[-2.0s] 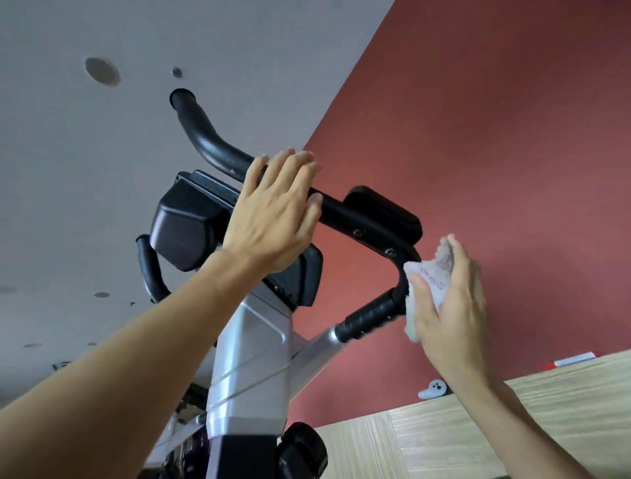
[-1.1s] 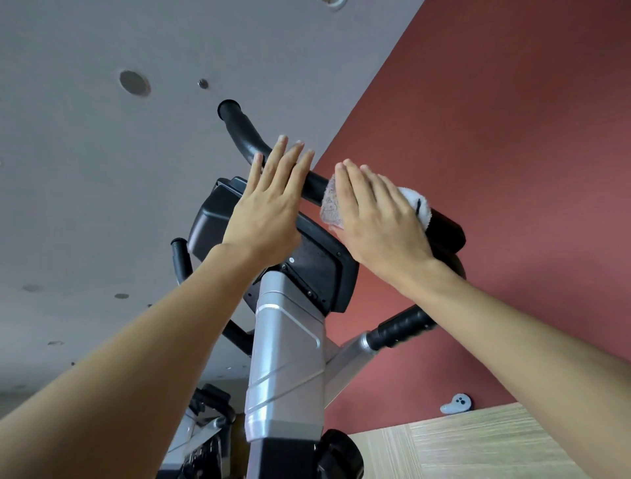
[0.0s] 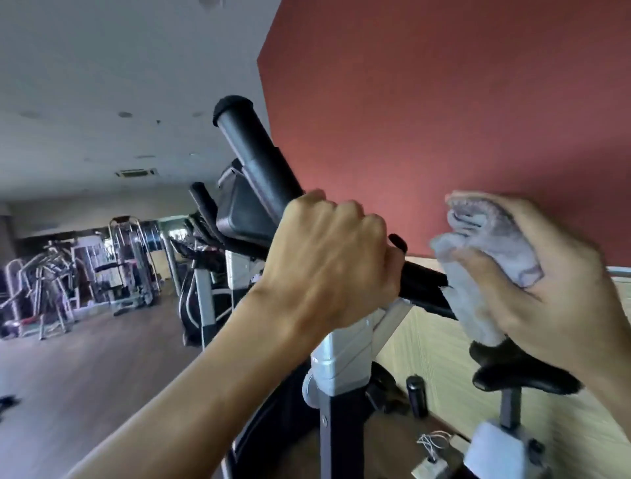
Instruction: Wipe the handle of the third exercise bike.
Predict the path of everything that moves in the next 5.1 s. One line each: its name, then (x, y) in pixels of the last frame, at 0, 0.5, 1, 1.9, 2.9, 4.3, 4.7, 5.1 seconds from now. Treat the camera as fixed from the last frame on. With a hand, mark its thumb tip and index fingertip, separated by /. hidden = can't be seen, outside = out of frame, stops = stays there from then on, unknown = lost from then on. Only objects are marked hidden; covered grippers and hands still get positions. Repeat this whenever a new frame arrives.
light grey cleaning cloth: (488, 262) (411, 191) (352, 262) (357, 278) (346, 276) (435, 237) (531, 235) (503, 272)
left hand: (379, 227)/(353, 250) (347, 226)/(343, 234) (267, 153)/(262, 164) (284, 177)/(269, 183) (291, 184)/(270, 178) (283, 188)/(272, 191) (375, 246)/(356, 263) (369, 246)/(351, 271)
right hand: (455, 242)/(460, 199) (388, 200)/(363, 166) (358, 258)/(311, 223) (342, 248)/(295, 213) (328, 241)/(293, 201) (422, 235)/(402, 214) (567, 239)/(471, 205) (532, 257)/(445, 257)

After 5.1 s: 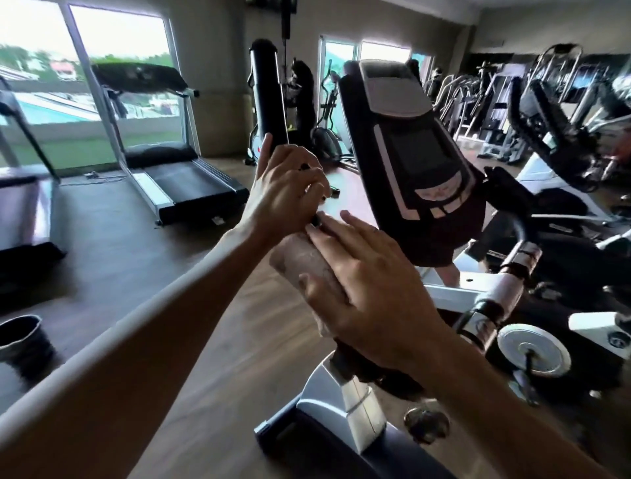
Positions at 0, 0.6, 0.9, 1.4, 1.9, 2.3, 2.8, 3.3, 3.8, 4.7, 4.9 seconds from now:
light grey cleaning cloth: (308, 267) (311, 274) (322, 301) (331, 300) (332, 305) (324, 319) (423, 339) (401, 363) (395, 369) (484, 314) (464, 337)
left hand: (318, 182)/(323, 195) (319, 186)/(326, 198) (315, 183)/(326, 196) (319, 187)/(326, 200) (319, 192)/(329, 198) (316, 191)/(325, 199) (358, 235)/(355, 254) (366, 232)/(345, 241) (364, 231)/(343, 242) (372, 250)/(349, 259) (373, 249)/(348, 255)
right hand: (305, 273)/(310, 224) (307, 287)/(330, 238) (321, 329)/(337, 269) (332, 314)/(345, 251) (334, 323)/(352, 263) (313, 347)/(332, 277) (417, 360)/(428, 302) (380, 383)/(400, 329) (374, 376)/(398, 330) (475, 320)/(456, 309) (460, 340)/(439, 325)

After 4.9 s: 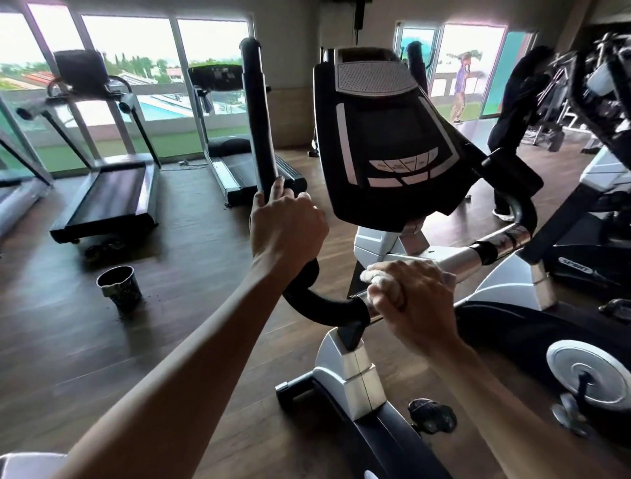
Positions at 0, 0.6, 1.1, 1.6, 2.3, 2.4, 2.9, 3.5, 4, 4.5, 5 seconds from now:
light grey cleaning cloth: (385, 286) (391, 280) (402, 275) (347, 305) (320, 312) (318, 298) (329, 296) (341, 295) (362, 287) (345, 291) (340, 307)
left hand: (312, 204)/(300, 211) (313, 208)/(303, 217) (318, 211)/(305, 221) (318, 210)/(307, 218) (302, 208)/(300, 213) (304, 207)/(299, 212) (307, 213)/(295, 216) (306, 216)/(294, 212) (307, 218)/(297, 212) (307, 219)/(297, 213) (316, 232)/(294, 189)
right hand: (374, 285)/(369, 276) (379, 282)/(374, 278) (393, 280)/(384, 272) (335, 313)/(338, 294) (303, 324)/(319, 299) (302, 304)/(325, 300) (313, 305)/(325, 294) (329, 299)/(339, 298) (351, 287)/(358, 291) (328, 295)/(341, 291) (317, 316)/(329, 286)

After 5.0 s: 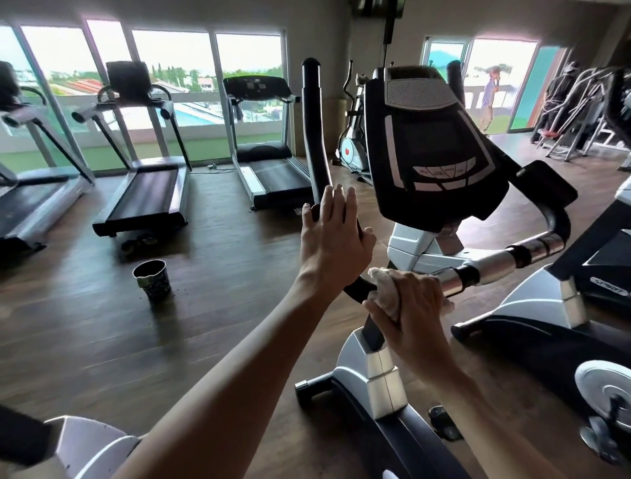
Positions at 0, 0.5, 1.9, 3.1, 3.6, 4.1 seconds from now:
light grey cleaning cloth: (387, 291) (290, 319) (258, 190) (390, 158) (437, 160) (476, 166)
left hand: (366, 227)/(347, 188) (240, 300)/(243, 273) (241, 191)/(243, 192) (389, 159)/(391, 164) (443, 166)/(446, 171) (480, 159)/(472, 171)
right hand: (368, 297)/(376, 274) (275, 327)/(274, 308) (251, 180)/(255, 184) (390, 152)/(395, 155) (437, 152)/(447, 160) (474, 166)/(497, 160)

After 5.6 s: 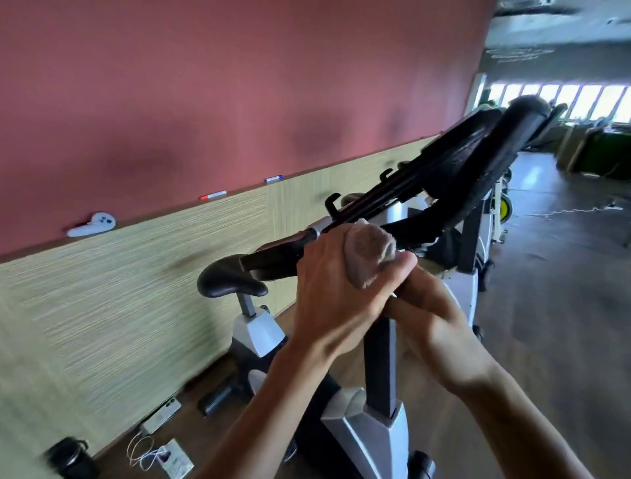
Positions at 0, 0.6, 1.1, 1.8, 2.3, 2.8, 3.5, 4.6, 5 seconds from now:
light grey cleaning cloth: (368, 253) (415, 145) (487, 169) (520, 126) (513, 128) (498, 154) (521, 137) (513, 137) (469, 183)
left hand: (402, 243)/(377, 246) (442, 120)/(426, 157) (500, 174)/(466, 170) (547, 113)/(506, 131) (535, 110)/(504, 137) (519, 138)/(487, 147) (540, 113)/(505, 127) (534, 106)/(500, 132) (492, 171)/(462, 182)
right hand: (377, 300)/(358, 268) (489, 210)/(509, 188) (578, 142)/(534, 89) (600, 125)/(534, 88) (569, 131)/(525, 87) (590, 148)/(529, 92) (598, 153)/(527, 93) (524, 156)/(508, 100) (530, 158)/(511, 95)

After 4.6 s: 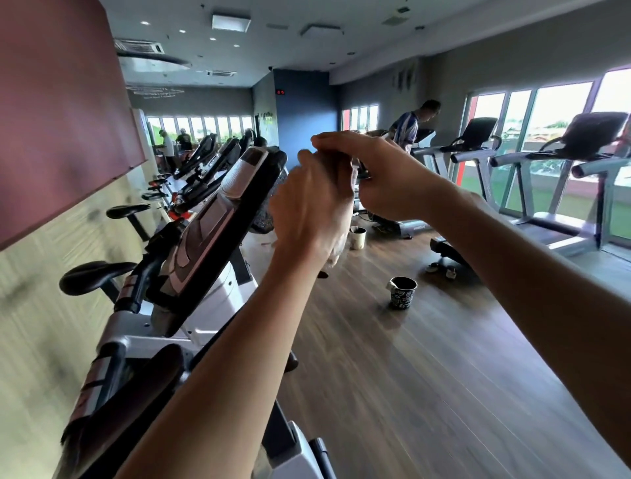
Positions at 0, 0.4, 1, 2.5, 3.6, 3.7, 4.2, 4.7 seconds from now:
light grey cleaning cloth: (337, 173) (320, 213) (319, 186) (323, 205) (317, 165) (320, 167) (317, 184) (315, 183)
left hand: (347, 151)/(322, 170) (340, 200)/(308, 214) (329, 164)/(297, 177) (331, 192)/(322, 192) (319, 155)/(322, 164) (320, 157)/(326, 160) (318, 174)/(328, 166) (313, 174)/(327, 164)
right hand: (369, 185)/(317, 147) (368, 185)/(318, 143) (373, 169)/(318, 144) (328, 156)/(339, 140) (318, 165)/(339, 137) (316, 167)/(339, 137) (325, 153)/(334, 139) (334, 143)/(341, 144)

